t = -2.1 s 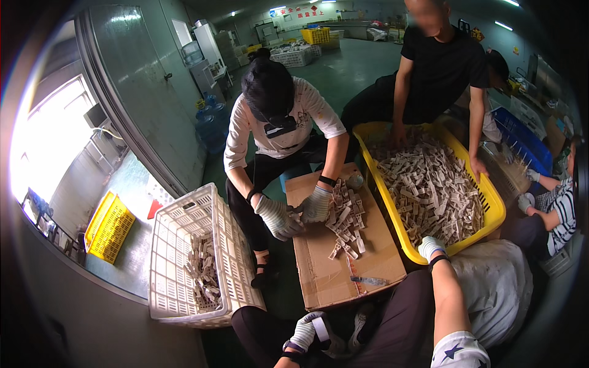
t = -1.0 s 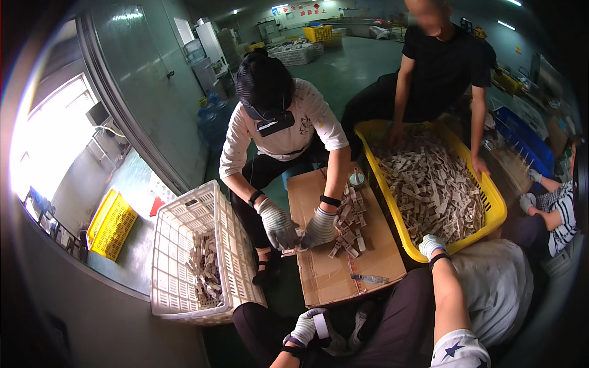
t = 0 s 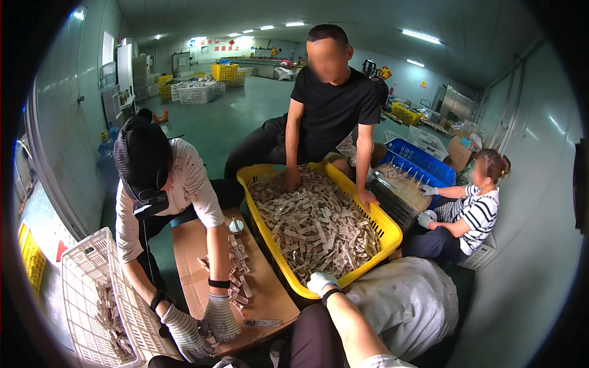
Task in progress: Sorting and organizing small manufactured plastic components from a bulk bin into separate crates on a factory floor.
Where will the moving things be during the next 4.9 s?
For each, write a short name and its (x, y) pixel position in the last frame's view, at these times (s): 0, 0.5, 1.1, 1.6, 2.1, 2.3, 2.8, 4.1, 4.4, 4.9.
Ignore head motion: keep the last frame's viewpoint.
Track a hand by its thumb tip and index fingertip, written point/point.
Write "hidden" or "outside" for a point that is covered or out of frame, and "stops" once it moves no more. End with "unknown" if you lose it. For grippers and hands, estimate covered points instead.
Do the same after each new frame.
roll of white tape: hidden hidden hidden hidden (221, 363) (224, 362) (234, 364) hidden hidden outside
small metal knife: (263, 323) (263, 323) (263, 323) (263, 323) (236, 329) (238, 322) (250, 313) hidden hidden (258, 304)
left hand: (234, 367)/(237, 365) (234, 365)/(234, 362) (237, 367)/(238, 365) (216, 357)/(222, 356) (223, 359)/(225, 360) (231, 364)/(228, 361) (232, 355)/(233, 351) outside outside outside
right hand: (313, 284)/(315, 282) (313, 285)/(317, 285) (315, 285)/(318, 283) (263, 326)/(261, 311) (250, 331)/(249, 320) (248, 327)/(249, 318) (259, 314)/(261, 310) (256, 323)/(251, 318) (237, 308)/(226, 298) (263, 366)/(282, 355)

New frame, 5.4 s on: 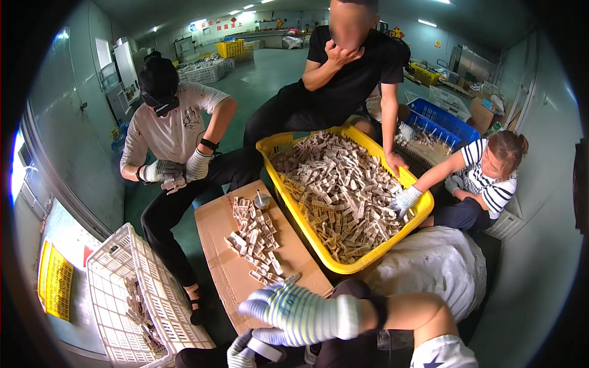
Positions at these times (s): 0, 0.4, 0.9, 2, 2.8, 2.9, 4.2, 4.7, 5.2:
roll of white tape: (265, 350) (232, 304) (219, 273) (229, 329) (260, 356) (261, 356) (262, 350) stops
left hand: (253, 348)/(251, 335) (220, 294)/(225, 289) (221, 256)/(208, 233) (194, 226)/(172, 224) (237, 320)/(231, 313) (237, 320)/(232, 314) (246, 343)/(252, 338) (257, 352)/(259, 339) (260, 348)/(256, 339)
right hand: (259, 344)/(244, 310) (234, 319)/(227, 314) (219, 282)/(210, 276) (232, 350)/(227, 346) (258, 350)/(258, 356) (258, 349)/(259, 356) (259, 345)/(256, 347) (261, 349)/(259, 350) (258, 348)/(254, 347)

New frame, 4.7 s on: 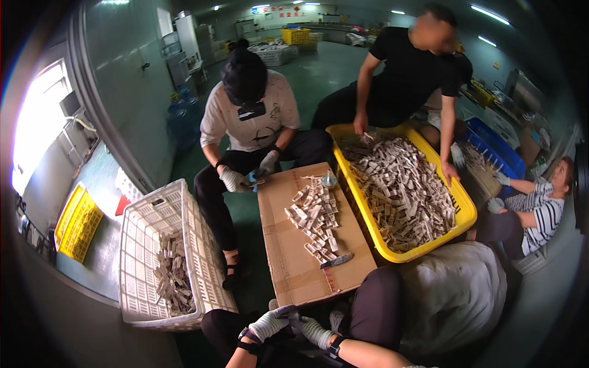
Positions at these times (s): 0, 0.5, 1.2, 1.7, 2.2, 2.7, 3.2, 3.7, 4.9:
roll of white tape: (293, 319) (293, 320) (295, 324) (295, 326) (297, 329) (299, 328) (299, 328) (303, 327) (309, 325)
left hand: (291, 323)/(296, 311) (293, 321)/(292, 311) (290, 325)/(301, 316) (297, 314)/(302, 312) (295, 314)/(302, 311) (299, 322)/(302, 317) (297, 318)/(301, 316) (305, 314)/(308, 308) (310, 317)/(313, 311)
right hand: (294, 322)/(290, 323) (291, 320)/(287, 319) (294, 315)/(287, 315) (292, 325)/(289, 323) (303, 312)/(308, 301) (367, 245)/(375, 226) (368, 249)/(378, 224) stops

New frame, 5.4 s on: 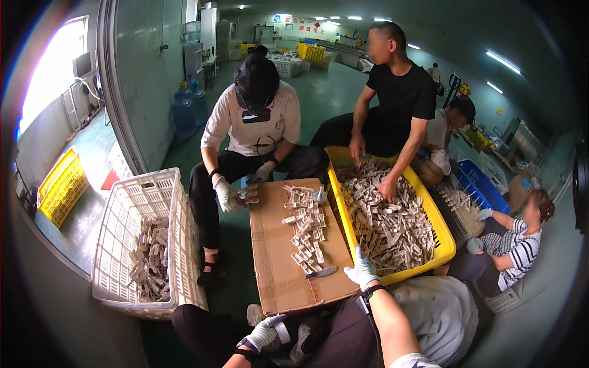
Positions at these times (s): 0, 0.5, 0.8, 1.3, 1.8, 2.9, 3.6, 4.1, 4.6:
left hand: (281, 322)/(285, 316) (282, 323)/(285, 317) (284, 327)/(287, 318) (284, 334)/(287, 319) (281, 326)/(286, 319) (284, 331)/(289, 318) (281, 324)/(287, 319) (283, 329)/(288, 317) (283, 330)/(286, 319)

